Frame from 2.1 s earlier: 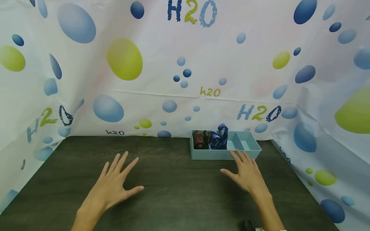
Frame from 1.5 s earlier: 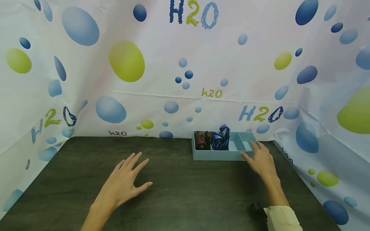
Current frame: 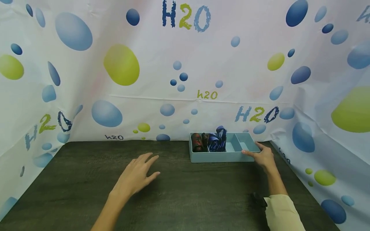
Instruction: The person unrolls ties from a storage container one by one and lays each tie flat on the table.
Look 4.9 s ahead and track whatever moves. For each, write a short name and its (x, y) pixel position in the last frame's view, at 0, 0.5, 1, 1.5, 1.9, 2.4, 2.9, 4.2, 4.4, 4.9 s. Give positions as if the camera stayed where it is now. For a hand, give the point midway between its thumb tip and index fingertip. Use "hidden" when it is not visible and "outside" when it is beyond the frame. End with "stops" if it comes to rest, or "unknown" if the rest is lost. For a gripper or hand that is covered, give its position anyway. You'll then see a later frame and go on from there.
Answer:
left hand: (157, 165) (163, 164) (167, 162) (169, 160) (173, 155) (186, 147) (197, 143) (206, 145) (204, 145) (202, 145)

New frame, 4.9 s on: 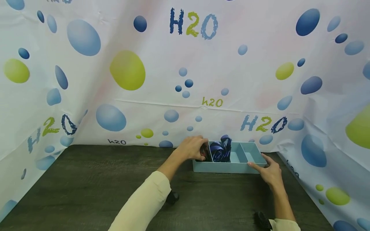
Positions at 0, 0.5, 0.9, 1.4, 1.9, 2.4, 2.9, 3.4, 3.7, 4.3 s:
brown and red floral patterned tie: (205, 152) (204, 148) (203, 147) (200, 148) (197, 149) (192, 155) (184, 166) (179, 177) (175, 184) (171, 186)
left hand: (206, 153) (206, 148) (205, 146) (202, 147) (198, 148) (192, 154) (184, 165) (179, 174) (175, 182) (173, 185)

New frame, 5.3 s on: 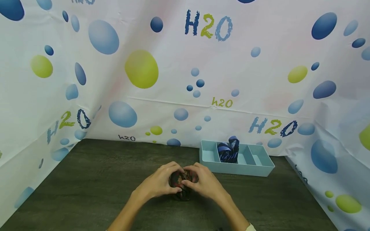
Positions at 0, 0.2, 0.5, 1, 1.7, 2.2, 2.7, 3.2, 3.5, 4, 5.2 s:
brown and red floral patterned tie: (182, 184) (182, 184) (183, 183) (188, 186) (187, 188) (189, 189) (188, 190) (182, 189) (178, 189) stops
left hand: (183, 183) (183, 183) (183, 181) (180, 181) (177, 182) (180, 186) (179, 186) (163, 179) (152, 180) (144, 184) (148, 183)
right hand: (182, 177) (183, 178) (187, 178) (201, 182) (206, 193) stops

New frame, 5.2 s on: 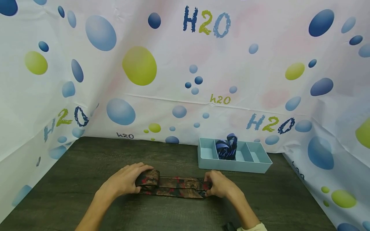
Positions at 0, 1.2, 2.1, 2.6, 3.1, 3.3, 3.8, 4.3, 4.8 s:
brown and red floral patterned tie: (173, 186) (165, 186) (160, 186) (160, 186) (168, 186) (178, 186) (191, 188) stops
left hand: (147, 181) (128, 173) (119, 181) (115, 183) (123, 181) (134, 181) (150, 183) (150, 184) (153, 184)
right hand: (205, 191) (205, 191) (206, 191) (206, 191) (216, 187) (226, 187) (240, 190) stops

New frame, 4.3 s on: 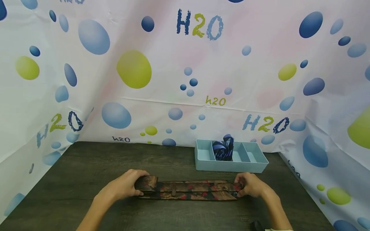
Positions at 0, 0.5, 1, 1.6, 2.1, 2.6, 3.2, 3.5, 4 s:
brown and red floral patterned tie: (189, 190) (190, 190) (190, 190) (180, 190) (179, 190) (181, 190) (172, 190) (167, 190) (168, 190)
left hand: (147, 188) (150, 188) (147, 184) (126, 184) (125, 187) (130, 192) (109, 181) (99, 183) (101, 186)

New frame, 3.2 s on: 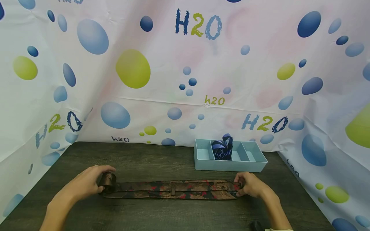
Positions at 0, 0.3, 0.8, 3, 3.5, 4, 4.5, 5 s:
brown and red floral patterned tie: (172, 189) (167, 189) (167, 189) (154, 189) (162, 185) (172, 184) (174, 184) (169, 184)
left hand: (109, 181) (98, 183) (101, 186) (72, 189) (80, 179) (94, 182) (99, 183) (88, 179)
right hand: (237, 191) (236, 191) (236, 191) (236, 191) (244, 183) (251, 186) stops

